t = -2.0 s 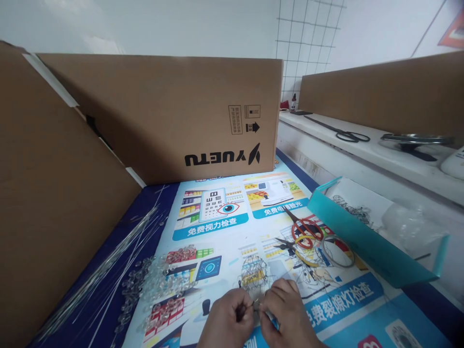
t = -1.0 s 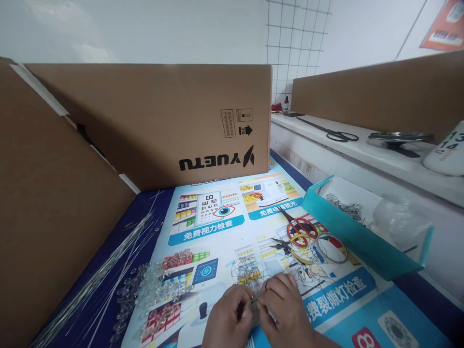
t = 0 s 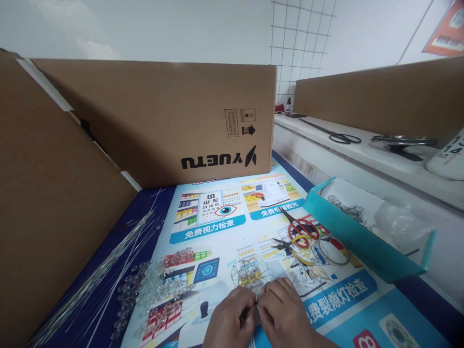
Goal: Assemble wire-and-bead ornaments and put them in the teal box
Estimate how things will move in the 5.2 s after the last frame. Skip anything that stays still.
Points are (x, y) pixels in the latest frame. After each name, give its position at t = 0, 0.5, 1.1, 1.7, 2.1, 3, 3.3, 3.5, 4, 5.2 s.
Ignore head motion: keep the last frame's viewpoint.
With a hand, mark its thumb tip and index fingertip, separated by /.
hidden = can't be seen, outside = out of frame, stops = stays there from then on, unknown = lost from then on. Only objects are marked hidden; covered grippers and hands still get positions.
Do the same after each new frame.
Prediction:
left hand: (245, 309)/(253, 316) (243, 311)/(252, 316) (252, 308)/(259, 308) (252, 304)/(262, 305) (250, 305)/(260, 305) stops
right hand: (265, 300)/(263, 312) (266, 299)/(262, 308) (264, 303)/(259, 302) (270, 302)/(264, 309) (266, 301)/(261, 303) (265, 296)/(261, 301) (266, 300)/(261, 304) (266, 301)/(259, 304) (265, 299)/(255, 305) (265, 295)/(262, 304)

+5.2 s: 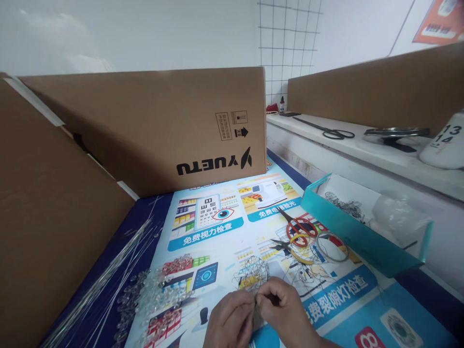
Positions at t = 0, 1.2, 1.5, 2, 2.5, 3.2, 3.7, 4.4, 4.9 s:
left hand: (245, 309)/(256, 307) (248, 298)/(246, 311) (248, 297)/(248, 307) (248, 294)/(247, 304) (251, 293)/(252, 304) (250, 299)/(257, 303) (249, 298)/(257, 298) (250, 297)/(253, 304) (250, 298)/(254, 299)

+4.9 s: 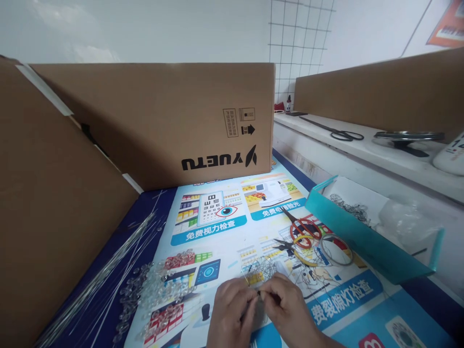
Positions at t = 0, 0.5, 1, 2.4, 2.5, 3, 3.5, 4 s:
small wire-and-bead ornament: (259, 293) (258, 292) (259, 294) (258, 294) (258, 295) (254, 295) (256, 301) (252, 302)
left hand: (254, 298)/(258, 299) (253, 298)/(259, 300) (254, 299)/(253, 312) (252, 298)/(257, 302) (252, 297)/(255, 306) (249, 297)/(249, 305) (251, 320)/(246, 330) (246, 309)/(245, 321)
right hand: (270, 293)/(265, 305) (267, 296)/(265, 310) (270, 293)/(266, 302) (269, 294)/(266, 307) (269, 296)/(265, 306) (266, 301)/(261, 304) (268, 303)/(264, 309) (263, 303)/(259, 312)

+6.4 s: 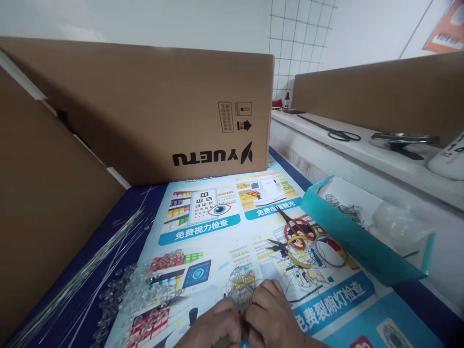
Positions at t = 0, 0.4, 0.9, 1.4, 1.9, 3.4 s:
small wire-and-bead ornament: (243, 317) (245, 306) (242, 312) (236, 319) (234, 313) (247, 295)
left hand: (238, 340)/outside (225, 324)/(221, 331) (221, 326)/(219, 334) (219, 326)/(215, 334) (216, 319)/(219, 324) (226, 323)/(241, 316)
right hand: (252, 319)/(252, 325) (264, 302)/(258, 307) (259, 306)/(253, 313) (249, 317)/(245, 323) (250, 310)/(248, 319) (252, 296)/(253, 304)

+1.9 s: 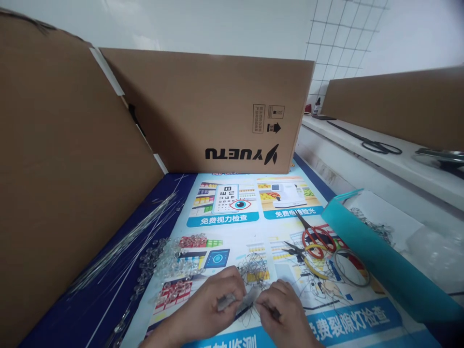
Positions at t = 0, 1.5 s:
small wire-and-bead ornament: (251, 303) (262, 290)
left hand: (235, 302)/(239, 307) (242, 310)/(255, 307)
right hand: (264, 304)/(262, 312) (267, 291)/(268, 300)

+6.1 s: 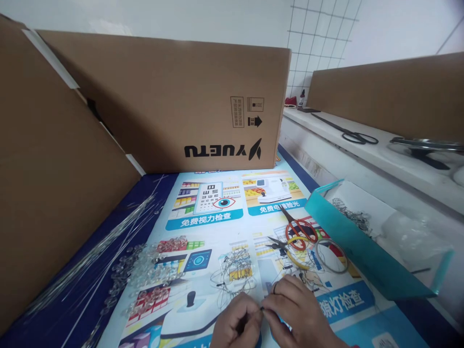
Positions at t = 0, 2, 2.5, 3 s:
right hand: (273, 306)/(265, 311) (279, 299)/(272, 308) (279, 301)/(274, 313) (276, 304)/(271, 317)

